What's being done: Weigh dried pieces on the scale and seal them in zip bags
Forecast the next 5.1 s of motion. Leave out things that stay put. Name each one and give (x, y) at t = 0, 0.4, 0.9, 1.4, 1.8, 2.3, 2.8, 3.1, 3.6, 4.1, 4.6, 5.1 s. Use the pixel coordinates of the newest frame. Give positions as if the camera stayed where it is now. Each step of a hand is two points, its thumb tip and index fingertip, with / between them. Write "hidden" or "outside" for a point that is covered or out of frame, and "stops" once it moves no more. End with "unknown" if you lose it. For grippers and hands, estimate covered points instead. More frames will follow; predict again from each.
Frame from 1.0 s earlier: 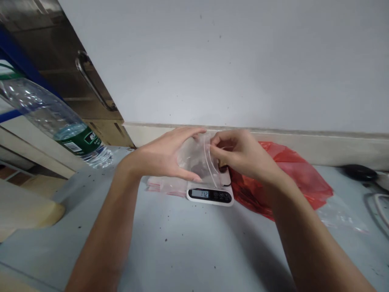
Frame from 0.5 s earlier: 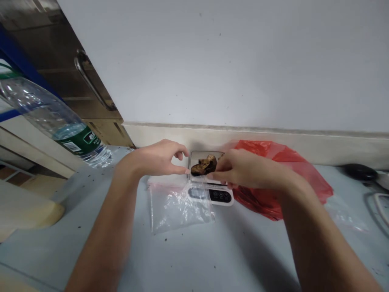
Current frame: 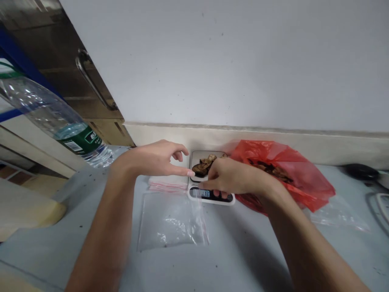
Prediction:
clear zip bag: (172, 220) (172, 220) (175, 228) (207, 165) (206, 162) (180, 158) (183, 163) (185, 164) (188, 165) (190, 156) (178, 159) (188, 152)
bunch of brown dried pieces: (205, 165) (205, 165) (205, 165) (205, 166) (206, 167) (206, 168) (206, 167) (207, 168) (211, 161) (191, 161) (167, 173) (184, 171)
left hand: (193, 173)/(185, 156) (183, 170)/(176, 157) (182, 173)/(176, 159) (217, 196)/(205, 137) (219, 193)/(212, 134) (187, 177)/(185, 146) (188, 183)/(188, 152) (189, 185)/(190, 155) (195, 183)/(192, 156) (205, 173)/(199, 151) (186, 171)/(187, 146) (198, 163)/(200, 136)
right hand: (200, 188)/(217, 196) (204, 208)/(209, 214) (202, 221)/(207, 224) (215, 161)/(230, 175) (208, 149)/(223, 167) (201, 165)/(207, 154) (203, 176)/(206, 164) (222, 172)/(210, 167) (227, 169)/(214, 168) (202, 155)/(198, 138) (208, 169)/(197, 170) (219, 155)/(203, 144)

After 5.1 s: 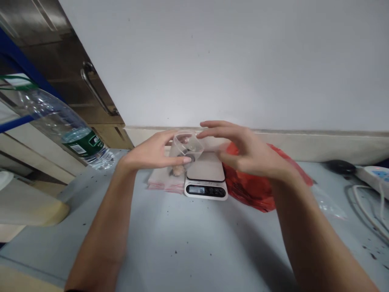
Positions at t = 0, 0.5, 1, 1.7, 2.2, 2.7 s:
clear zip bag: (184, 152) (209, 163) (206, 164) (204, 152) (212, 150) hidden
bunch of brown dried pieces: (179, 167) (208, 174) (203, 172) (198, 162) (198, 160) hidden
left hand: (192, 160)/(194, 137) (199, 145)/(201, 140) (205, 143)/(206, 154) (192, 131)/(194, 144) (215, 125)/(219, 136) (301, 162)/(306, 164)
right hand: (209, 152)/(195, 143) (202, 144)/(229, 147) (210, 147)/(217, 150) (227, 139)/(231, 147) (232, 153)/(235, 154) unknown

